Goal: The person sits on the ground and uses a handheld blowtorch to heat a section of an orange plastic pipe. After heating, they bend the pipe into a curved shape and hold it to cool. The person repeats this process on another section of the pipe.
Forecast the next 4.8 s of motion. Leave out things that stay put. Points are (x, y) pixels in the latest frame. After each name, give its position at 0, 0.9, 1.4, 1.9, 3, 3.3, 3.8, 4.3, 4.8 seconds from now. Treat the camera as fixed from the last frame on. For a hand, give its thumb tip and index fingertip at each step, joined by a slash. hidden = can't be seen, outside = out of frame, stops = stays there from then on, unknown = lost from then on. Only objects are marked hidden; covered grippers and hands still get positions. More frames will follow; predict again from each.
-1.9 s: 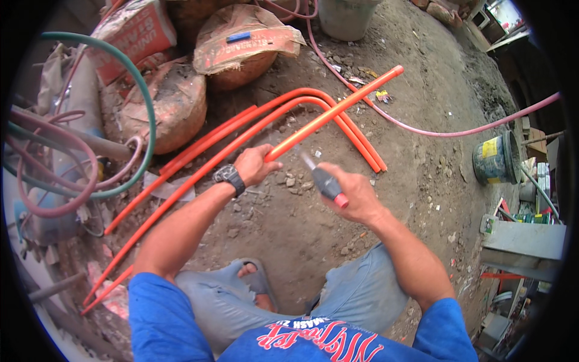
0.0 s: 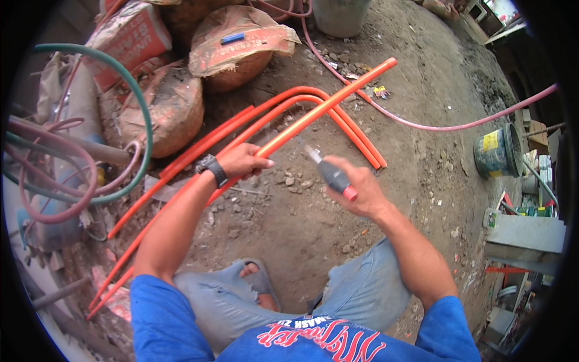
blowtorch with gas canister: (336, 178) (340, 167) (333, 170) (339, 166) (328, 180) (329, 180) (343, 162) (329, 180) (346, 160)
left hand: (272, 164)/(264, 165) (272, 164)/(269, 157) (273, 167)/(268, 153) (274, 162)/(267, 157) (274, 160)/(265, 152) (274, 160)/(264, 151) (275, 159)/(267, 153) (272, 153)/(269, 152) (270, 148)/(270, 152)
right hand: (329, 190)/(329, 162) (330, 177)/(334, 147) (325, 180)/(328, 152) (330, 176)/(334, 148) (322, 190)/(321, 163) (324, 184)/(326, 157) (329, 176)/(334, 148) (325, 186)/(325, 159) (330, 173)/(336, 144)

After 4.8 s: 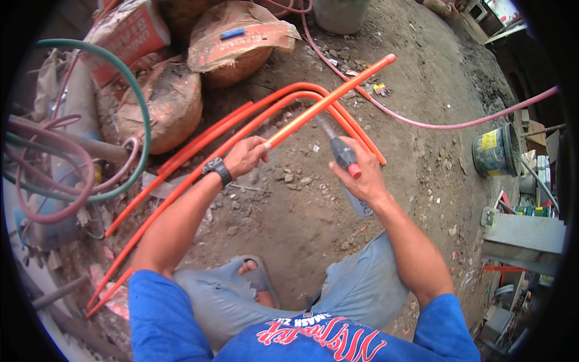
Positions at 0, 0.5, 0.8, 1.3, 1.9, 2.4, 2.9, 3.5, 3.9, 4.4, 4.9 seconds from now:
long orange plastic pipe: (273, 141) (275, 141) (275, 141) (268, 148) (268, 148) (263, 150) stops
blowtorch with gas canister: (346, 157) (328, 177) (326, 176) (320, 175) (309, 191) (321, 171) (310, 192) (327, 172) (318, 176) (308, 192) (318, 171)
left hand: (269, 145)/(269, 149) (268, 143)/(270, 152) (267, 142)/(268, 149) (268, 161)/(268, 156) (271, 157)/(269, 154) (266, 165)/(265, 158) (264, 167)/(265, 160) (270, 160)/(264, 159) (272, 164)/(263, 155) (264, 166)/(260, 149) (261, 167)/(258, 154)
right hand: (330, 170)/(335, 142) (324, 189)/(321, 163) (321, 188)/(319, 160) (315, 187)/(316, 158) (309, 202)/(304, 173) (313, 181)/(316, 150) (308, 203)/(303, 175) (320, 184)/(320, 158) (315, 185)/(315, 156) (308, 202)/(302, 174) (310, 185)/(312, 157)

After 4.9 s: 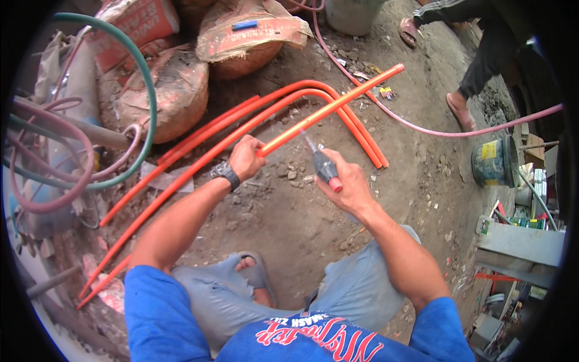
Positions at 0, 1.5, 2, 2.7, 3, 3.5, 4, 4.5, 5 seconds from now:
long orange plastic pipe: (270, 148) (256, 143) (251, 142) (250, 144) stops
blowtorch with gas canister: (326, 169) (382, 153) (398, 154) (399, 146) (393, 153) (393, 159) (395, 145) (392, 146) (392, 133)
left hand: (264, 162)/(262, 149) (252, 158)/(248, 144) (248, 155)/(248, 152) (238, 152)/(250, 143) (236, 150)/(250, 144) (247, 153)/(247, 153) (248, 158)/(244, 143) stops
right hand: (316, 183)/(320, 156) (363, 137)/(369, 113) (375, 138)/(378, 111) (378, 132)/(375, 115) (372, 139)/(372, 121) (375, 142)/(375, 120) (373, 132)/(373, 106) (364, 131)/(361, 107) (364, 125)/(365, 102)

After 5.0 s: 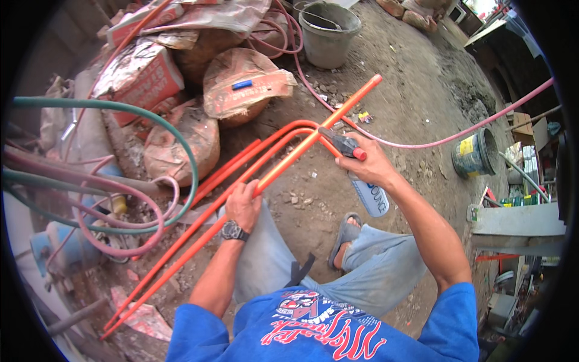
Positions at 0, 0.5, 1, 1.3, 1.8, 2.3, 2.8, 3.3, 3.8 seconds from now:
long orange plastic pipe: (262, 186) (266, 190) (256, 201) (255, 202) (257, 204) (264, 189) (268, 186) stops
blowtorch with gas canister: (358, 167) (368, 138) (361, 123) (357, 131) (355, 135) (358, 182) (353, 190) (343, 193) (358, 183)
left hand: (260, 196)/(256, 182) (265, 201)/(259, 188) (257, 213)/(251, 203) (258, 214)/(251, 207) (261, 212)/(253, 205) (269, 194)/(263, 190) (272, 192)/(263, 186) stops
right hand: (338, 166)/(339, 147) (352, 129)/(356, 109) (347, 111)/(351, 98) (345, 119)/(349, 106) (343, 123)/(349, 110) (344, 177)/(344, 155) (338, 187)/(342, 164) (332, 200)/(328, 177) (340, 180)/(340, 157)

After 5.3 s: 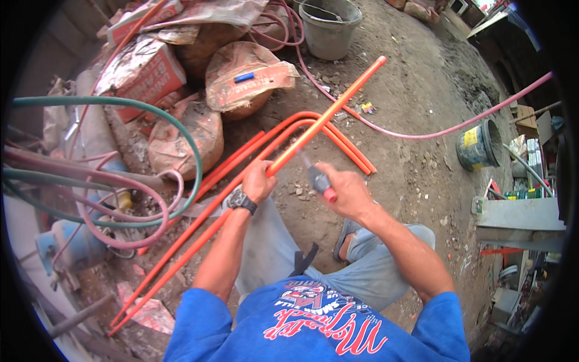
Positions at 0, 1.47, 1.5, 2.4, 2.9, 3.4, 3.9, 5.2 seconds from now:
blowtorch with gas canister: (321, 183) (319, 192) (322, 190) (326, 188) (363, 172) (354, 184) (376, 169) (404, 166)
left hand: (274, 178)/(273, 165) (276, 176)/(272, 164) (276, 176)/(272, 165) (275, 173)/(275, 167) (274, 172)/(276, 171) (274, 173)/(275, 173) (278, 178)/(277, 175) (327, 135)/(320, 142)
right hand: (320, 195)/(317, 169) (320, 197)/(321, 172) (320, 198)/(321, 173) (322, 193)/(324, 168) (350, 165)/(359, 145) (340, 188)/(337, 162) (359, 165)/(363, 145) (396, 155)/(403, 137)

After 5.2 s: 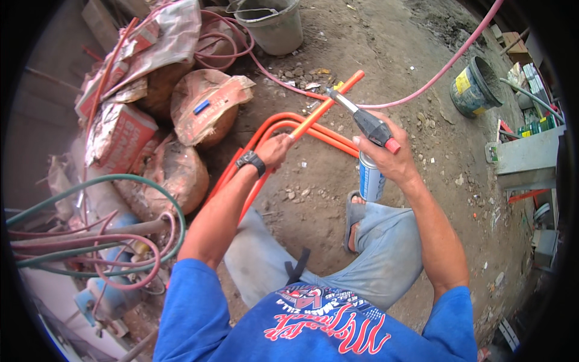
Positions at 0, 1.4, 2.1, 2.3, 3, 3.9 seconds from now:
long orange plastic pipe: (259, 185) (248, 199) (243, 195) (246, 202) (264, 177) (262, 178)
blowtorch with gas canister: (372, 149) (382, 140) (362, 153) (356, 155) (361, 147) (357, 147)
left hand: (293, 136)/(292, 144) (291, 149)/(284, 133) (294, 143)/(284, 139) (289, 148)/(279, 148) (266, 183)/(254, 183) (261, 186)/(259, 180)
right hand: (357, 140)/(361, 115) (367, 128)/(372, 114) (339, 143)/(343, 132) (334, 147)/(338, 137) (339, 138)/(341, 125) (337, 146)/(335, 127)

